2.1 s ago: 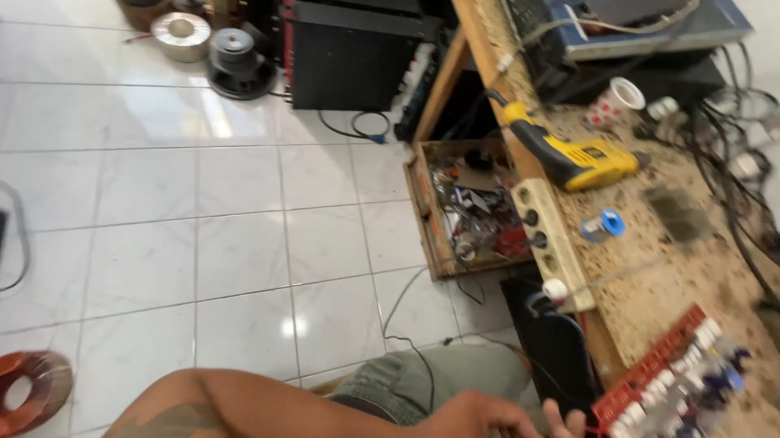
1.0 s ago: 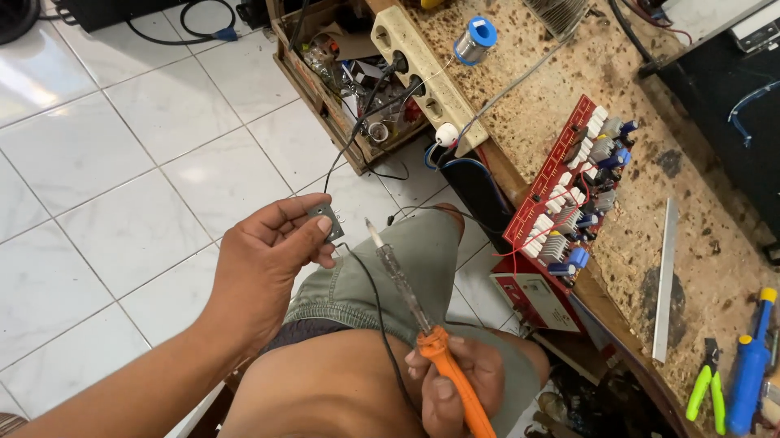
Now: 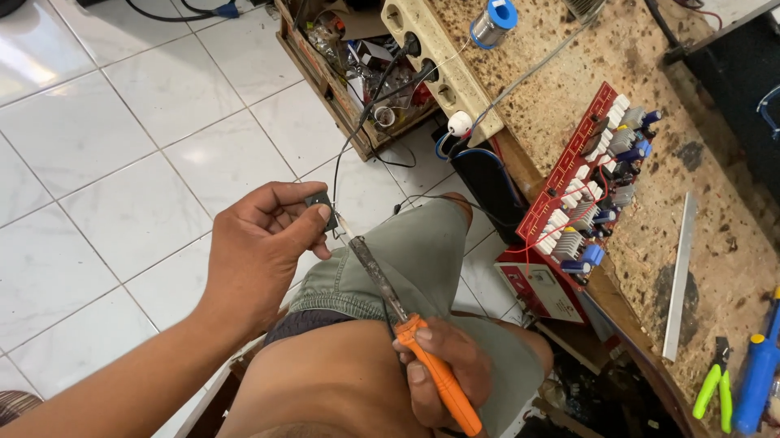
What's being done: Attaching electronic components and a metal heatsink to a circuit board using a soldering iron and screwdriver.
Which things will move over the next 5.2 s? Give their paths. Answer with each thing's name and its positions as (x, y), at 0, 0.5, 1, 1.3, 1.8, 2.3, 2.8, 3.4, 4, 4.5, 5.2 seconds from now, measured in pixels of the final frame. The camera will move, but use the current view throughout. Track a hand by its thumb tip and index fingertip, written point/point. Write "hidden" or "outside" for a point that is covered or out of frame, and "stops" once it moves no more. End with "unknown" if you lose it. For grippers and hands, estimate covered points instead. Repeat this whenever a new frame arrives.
orange-handled soldering iron: (408, 326) (406, 321) (405, 318) (405, 315) (387, 295) (389, 266) (383, 257) (412, 301) (415, 309) (434, 311) (426, 307)
black power transistor: (322, 211) (319, 207) (317, 209) (317, 209) (297, 209) (283, 212) (271, 192) (308, 205) (322, 210) (316, 200) (333, 212)
left hand: (325, 207)/(327, 194) (321, 204)/(321, 192) (321, 205)/(319, 193) (320, 205)/(318, 196) (300, 206)/(296, 197) (282, 209)/(281, 201) (275, 204)/(270, 192) (300, 217)/(314, 225) (319, 223)/(330, 228) (319, 206)/(314, 185) (338, 214)/(335, 195)
right hand: (422, 363)/(422, 337) (421, 356)/(421, 328) (423, 353)/(421, 324) (423, 351)/(422, 321) (403, 327)/(397, 301) (402, 302)/(401, 271) (396, 288)/(388, 267) (435, 334)/(427, 311) (435, 342)/(427, 321) (452, 345)/(448, 322) (444, 340)/(437, 317)

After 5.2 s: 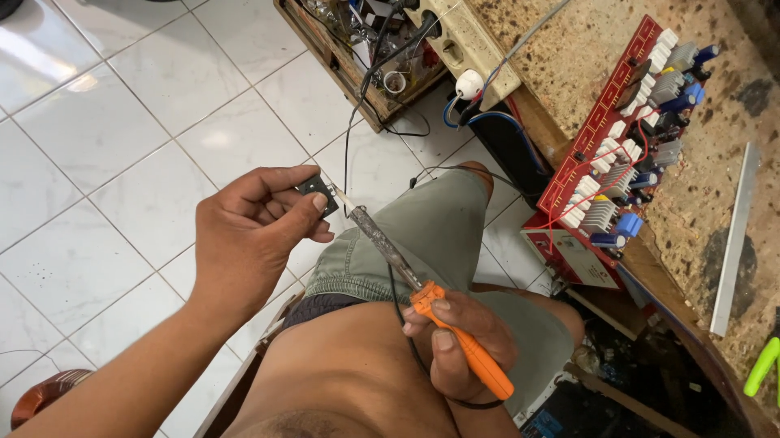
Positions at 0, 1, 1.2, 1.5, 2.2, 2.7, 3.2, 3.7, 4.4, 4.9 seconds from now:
orange-handled soldering iron: (424, 296) (414, 294) (413, 294) (419, 293) (418, 293) (430, 276) (413, 287) (408, 285) (419, 281) (430, 285)
black power transistor: (317, 196) (318, 196) (317, 196) (314, 193) (321, 197) (316, 197) (318, 200) (315, 198) (311, 186) (315, 171)
left hand: (322, 199)/(318, 177) (322, 198)/(319, 179) (322, 197)/(318, 179) (318, 193)/(315, 175) (324, 198)/(321, 182) (320, 200)/(317, 189) (323, 200)/(321, 185) (319, 196)/(317, 182) (308, 190)/(309, 161) (312, 177)/(326, 192)
right hand: (445, 330)/(436, 306) (429, 327)/(420, 311) (426, 328)/(415, 312) (434, 325)/(423, 306) (437, 327)/(428, 304) (445, 316)/(442, 286) (430, 317)/(420, 296) (425, 315)/(412, 297) (435, 311)/(425, 288) (446, 318)/(438, 296)

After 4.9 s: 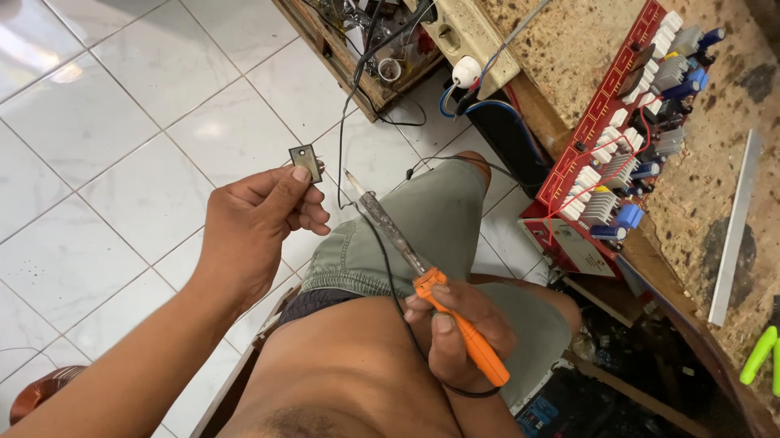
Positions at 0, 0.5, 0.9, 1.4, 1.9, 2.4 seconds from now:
orange-handled soldering iron: (428, 281) (417, 280) (410, 282) (417, 286) (444, 305) (436, 299)
black power transistor: (306, 164) (314, 170) (312, 170) (311, 167) (325, 194) (329, 199)
left hand: (304, 171)/(318, 186) (315, 176)/(325, 196) (313, 177)/(325, 193) (311, 176)/(325, 196) (309, 196)/(320, 192) (318, 203)/(329, 195)
right hand: (445, 314)/(436, 292) (434, 312)/(425, 291) (425, 314)/(411, 298) (431, 319)/(422, 300) (466, 341)/(457, 316) (455, 332)/(447, 308)

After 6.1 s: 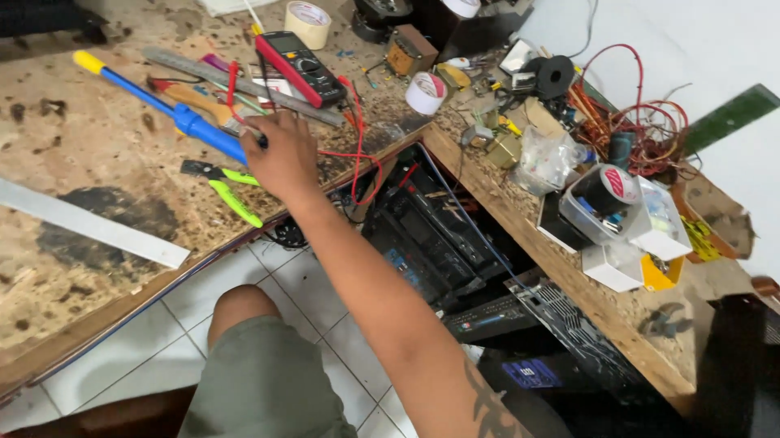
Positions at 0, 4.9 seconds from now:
right hand: (241, 137)/(246, 124) (217, 14)/(217, 10)

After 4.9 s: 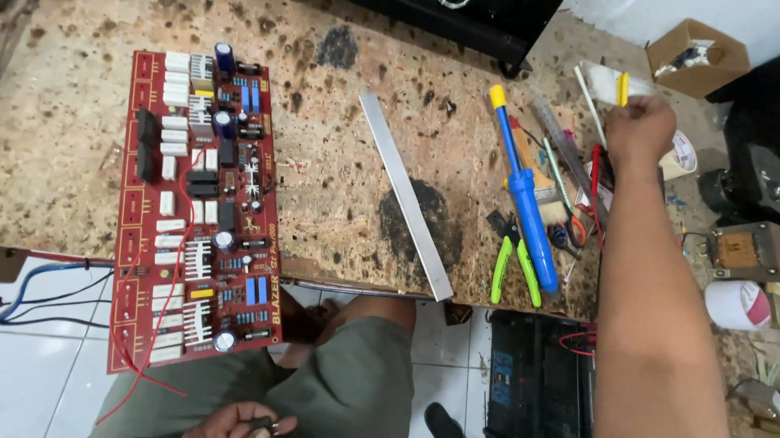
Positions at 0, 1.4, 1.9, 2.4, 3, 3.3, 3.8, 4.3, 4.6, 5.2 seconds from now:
black power transistor: (261, 426) (368, 283) (364, 278) (358, 286) (358, 283) (356, 283) (353, 282) (341, 278) (347, 280) (347, 282)
yellow-handled screwdriver: (623, 102) (474, 332) (453, 347) (457, 354) (436, 341) (428, 325) (445, 318) (401, 334) (429, 335) (402, 331)
left hand: (273, 423)/(279, 412) (369, 284)/(380, 311) (367, 278)/(362, 321) (360, 285)/(359, 321) (361, 282)/(360, 319) (359, 283)/(360, 318) (358, 286)/(347, 317) (343, 282)/(344, 312) (348, 281)/(359, 311) (348, 282)/(364, 312)
right hand: (621, 109)/(625, 107) (480, 339)/(473, 315) (479, 367)/(461, 330) (455, 367)/(460, 332) (445, 366)/(439, 332) (450, 357)/(429, 317) (480, 378)/(452, 314) (419, 387)/(401, 324) (460, 408)/(432, 329) (426, 391)/(400, 319)

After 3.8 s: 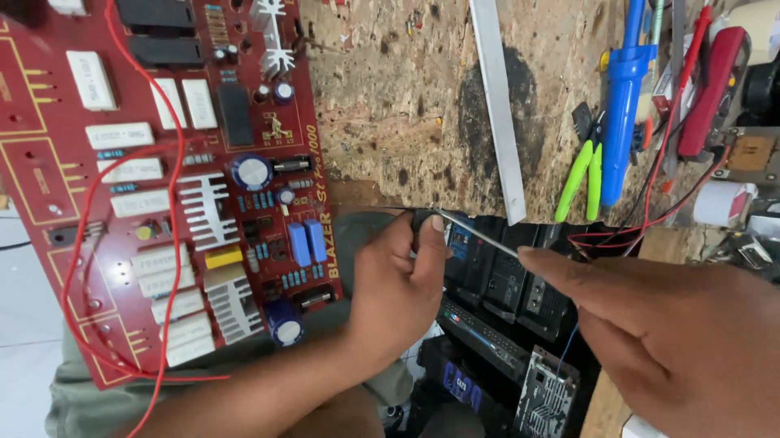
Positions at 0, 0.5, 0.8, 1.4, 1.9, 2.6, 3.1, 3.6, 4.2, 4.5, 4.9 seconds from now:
yellow-handled screwdriver: (526, 259) (490, 288) (511, 281) (495, 287) (494, 291) (498, 280) (485, 291) (474, 289) (487, 282) (472, 285) (480, 286)
left hand: (436, 229)/(420, 267) (428, 232)/(427, 269) (430, 227)/(439, 262) (430, 229)/(445, 262) (420, 232)/(433, 263) (418, 230)/(427, 258) (418, 232)/(434, 254) (420, 230)/(429, 251) (424, 231)/(435, 245) (421, 230)/(425, 253) (422, 229)/(431, 250)
right hand: (576, 334)/(535, 255) (521, 354)/(491, 277) (551, 363)/(519, 277) (529, 358)/(498, 277) (532, 346)/(500, 282) (535, 361)/(500, 280) (516, 343)/(489, 288) (489, 349)/(476, 289) (517, 357)/(490, 283) (496, 357)/(481, 286) (512, 355)/(484, 284)

